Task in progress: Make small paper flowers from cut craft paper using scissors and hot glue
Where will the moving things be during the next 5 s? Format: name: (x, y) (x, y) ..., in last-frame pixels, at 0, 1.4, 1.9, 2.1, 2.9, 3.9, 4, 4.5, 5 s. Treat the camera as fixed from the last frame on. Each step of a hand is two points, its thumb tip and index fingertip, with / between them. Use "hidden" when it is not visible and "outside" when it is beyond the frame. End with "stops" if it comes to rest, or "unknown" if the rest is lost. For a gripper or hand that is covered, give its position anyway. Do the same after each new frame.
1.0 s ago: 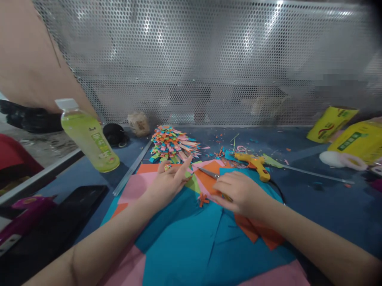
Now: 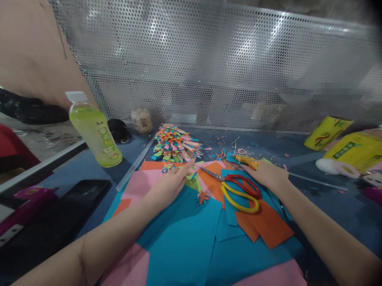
yellow hot glue gun: (249, 162) (230, 164) (228, 164) (228, 165) (229, 164) (232, 162) (232, 162) (236, 157) (253, 155)
left hand: (184, 177)/(194, 161) (197, 181)/(187, 167) (196, 182)/(187, 167) (196, 182)/(187, 167) (194, 180)/(186, 165) (194, 180)/(185, 165) (193, 179)/(184, 165) (194, 178)/(186, 165) (197, 181)/(191, 167)
right hand: (243, 164)/(252, 167) (234, 174)/(241, 171) (234, 174)/(240, 173) (234, 174)/(240, 174) (235, 173)/(241, 173) (236, 173)/(243, 173) (237, 173)/(244, 173) (238, 168)/(249, 164) (252, 159)/(261, 157)

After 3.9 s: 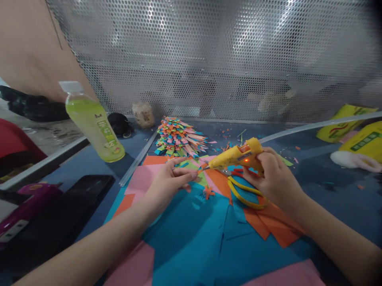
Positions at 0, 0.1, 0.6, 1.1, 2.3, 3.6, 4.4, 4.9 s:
yellow hot glue gun: (241, 155) (241, 154) (244, 149) (261, 147) (264, 159) stops
small pink paper flower with blue and orange petals: (208, 192) (208, 192) (208, 192) (208, 192) (206, 191) (212, 182) (225, 178) (224, 188)
right hand: (245, 166)/(252, 167) (245, 166)/(253, 167) (247, 161)/(259, 157) (260, 151)/(270, 149) (211, 201)/(207, 190) (220, 187)/(210, 182) (224, 181)/(221, 181) (224, 192)/(214, 164)

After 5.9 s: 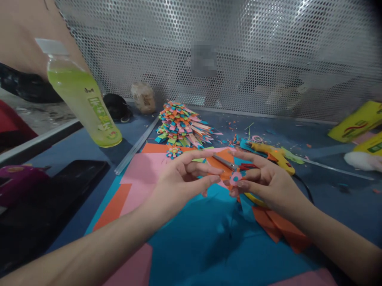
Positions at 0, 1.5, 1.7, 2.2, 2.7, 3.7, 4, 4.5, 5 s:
small pink paper flower with blue and orange petals: (236, 179) (235, 176) (235, 176) (235, 175) (236, 174) (229, 200) (229, 202) (229, 202) (225, 184)
narrow orange paper strip: (223, 178) (219, 177) (220, 177) (221, 178) (221, 176) (233, 209) (232, 211) (232, 211) hidden
left hand: (221, 177)/(218, 153) (225, 181)/(215, 152) (225, 183)/(216, 151) (226, 184)/(217, 152) (214, 164)/(210, 146) (228, 198)/(225, 165) (228, 200)/(220, 164) (228, 202)/(221, 166) (207, 179)/(210, 160)
right hand: (235, 183)/(229, 152) (235, 181)/(229, 153) (235, 180)/(230, 153) (236, 179)/(231, 155) (236, 178)/(233, 152) (250, 210)/(229, 192) (252, 216)/(231, 193) (255, 211)/(228, 195) (237, 190)/(235, 164)

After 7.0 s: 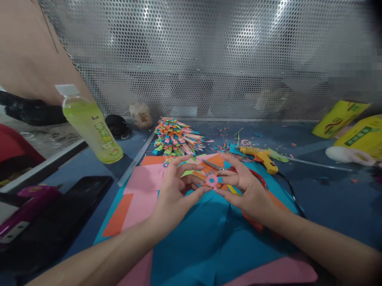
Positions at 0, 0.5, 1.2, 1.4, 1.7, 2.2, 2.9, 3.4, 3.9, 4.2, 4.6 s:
small pink paper flower with blue and orange petals: (212, 180) (213, 185) (213, 188) (213, 187) (215, 189) (217, 199) (222, 209) (223, 205) (222, 200) (223, 199) (218, 193)
left hand: (209, 187)/(192, 160) (210, 189)/(189, 151) (205, 196)/(198, 158) (203, 195)/(205, 166) (200, 193)/(219, 176) (196, 208)/(222, 179) (190, 195)/(218, 180) (190, 201)/(222, 182) (199, 202)/(224, 183) (206, 204)/(219, 176) (166, 204)/(216, 177)
right hand: (218, 190)/(214, 188) (225, 181)/(219, 159) (222, 186)/(214, 184) (222, 189)/(217, 190) (224, 187)/(218, 187) (222, 192)/(215, 193) (223, 207)/(214, 209) (223, 203)/(218, 207) (227, 188)/(222, 189) (229, 171)/(224, 170) (226, 193)/(219, 190)

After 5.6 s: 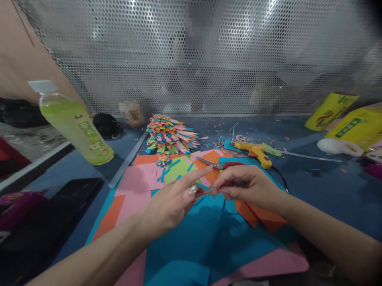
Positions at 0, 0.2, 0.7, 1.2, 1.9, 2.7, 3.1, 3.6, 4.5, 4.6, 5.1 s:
small pink paper flower with blue and orange petals: (207, 191) (204, 187) (202, 183) (202, 183) (201, 181) (207, 194) (208, 197) (207, 191) (203, 179) (204, 178) (201, 174)
left hand: (193, 190)/(209, 171) (195, 188)/(205, 169) (192, 183)/(191, 158) (194, 187)/(205, 168) (192, 183)/(197, 162) (202, 196)/(215, 170) (200, 197)/(216, 171) (198, 192)/(200, 166) (198, 187)/(171, 147) (201, 186)/(170, 142) (198, 181)/(169, 139)
right hand: (221, 193)/(214, 191) (236, 162)/(228, 165) (240, 143)/(228, 181) (226, 183)/(208, 170) (225, 183)/(207, 169) (219, 181)/(206, 165) (220, 180)/(220, 187) (233, 151)/(231, 156) (232, 163)/(242, 120) (231, 157)/(239, 124) (222, 178)/(230, 186)

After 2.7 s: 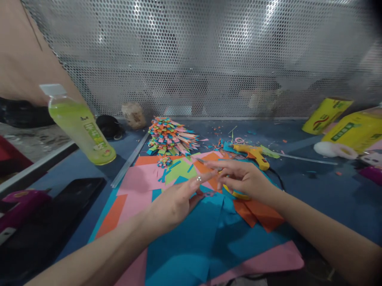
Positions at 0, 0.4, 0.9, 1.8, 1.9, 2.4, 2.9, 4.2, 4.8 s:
small pink paper flower with blue and orange petals: (207, 193) (208, 196) (206, 190) (203, 179) (204, 178) (202, 174) (209, 185) (211, 194) (199, 180)
narrow orange paper strip: hidden hidden hidden hidden hidden hidden (203, 195) (209, 212) (202, 195)
left hand: (202, 195)/(215, 170) (200, 196)/(215, 171) (198, 192)/(201, 166) (198, 186)/(174, 148) (201, 185)/(173, 143) (198, 181)/(172, 140) (197, 193)/(206, 175) (208, 190)/(206, 170) (200, 179)/(201, 174)
right hand: (218, 181)/(206, 166) (219, 180)/(219, 186) (232, 152)/(230, 157) (231, 163)/(241, 123) (231, 159)/(238, 127) (222, 178)/(229, 186) (210, 180)/(224, 192) (214, 193)/(226, 199) (235, 159)/(237, 166)

